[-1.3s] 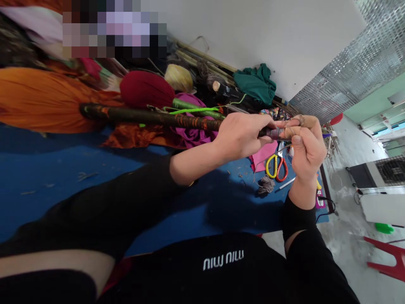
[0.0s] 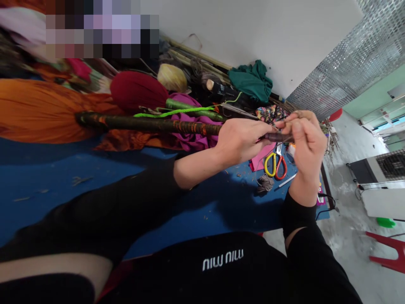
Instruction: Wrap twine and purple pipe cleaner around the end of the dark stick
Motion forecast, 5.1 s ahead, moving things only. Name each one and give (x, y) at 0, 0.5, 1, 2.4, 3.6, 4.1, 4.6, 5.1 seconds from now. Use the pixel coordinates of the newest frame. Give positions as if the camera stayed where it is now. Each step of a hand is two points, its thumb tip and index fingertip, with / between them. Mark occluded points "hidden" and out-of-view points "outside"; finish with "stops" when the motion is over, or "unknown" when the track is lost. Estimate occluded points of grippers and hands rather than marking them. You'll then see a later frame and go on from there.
long dark stick with purple tip: (194, 127) (192, 120) (189, 115) (194, 119) (195, 120) (195, 124) (196, 128) (196, 127)
gray-brown twine bundle: (266, 184) (279, 170) (277, 171) hidden hidden (273, 171) (276, 170) (279, 167)
left hand: (268, 137)/(272, 133) (266, 131)/(276, 122) (268, 122)/(277, 115) (264, 130)/(275, 123) (263, 134)/(274, 128) (265, 140)/(272, 134) (266, 140)/(276, 129) (267, 138)/(276, 132)
right hand: (296, 122)/(285, 134) (306, 120)/(306, 124) (281, 142)/(275, 150) unknown

